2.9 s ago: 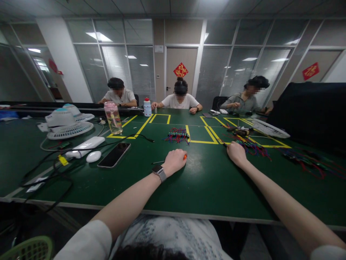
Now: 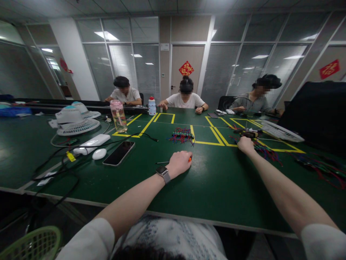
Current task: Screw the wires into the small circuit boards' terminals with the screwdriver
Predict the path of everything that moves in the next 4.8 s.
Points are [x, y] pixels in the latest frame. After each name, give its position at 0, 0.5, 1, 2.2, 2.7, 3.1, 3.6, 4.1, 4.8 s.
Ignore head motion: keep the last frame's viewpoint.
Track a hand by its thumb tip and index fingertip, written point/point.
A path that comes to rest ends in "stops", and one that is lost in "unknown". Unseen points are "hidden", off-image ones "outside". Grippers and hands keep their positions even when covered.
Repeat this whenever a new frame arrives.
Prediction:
orange-handled screwdriver: [183, 160] [183, 159] [183, 159] [182, 158] [178, 141] [184, 145] [187, 146] [193, 149] [193, 149]
small circuit board with wires: hidden [237, 142] [219, 135] [211, 147] [188, 167] stops
left hand: [190, 160]/[191, 159] [190, 160]/[191, 159] [191, 160]/[191, 159] [197, 157]/[193, 153] [182, 133]/[181, 129] [187, 135]/[185, 131] [191, 139]/[189, 133] [196, 142]/[199, 137] [199, 143]/[201, 139]

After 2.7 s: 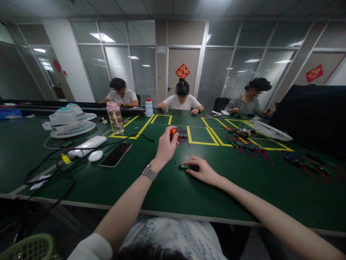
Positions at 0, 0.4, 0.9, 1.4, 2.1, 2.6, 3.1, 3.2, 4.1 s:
orange-handled screwdriver: [174, 142] [180, 145] [183, 146] [189, 149] stops
left hand: [178, 134]/[177, 130] [183, 136]/[181, 131] [187, 139]/[185, 134] [192, 142]/[195, 137] [195, 143]/[196, 138] [190, 138]/[195, 134] stops

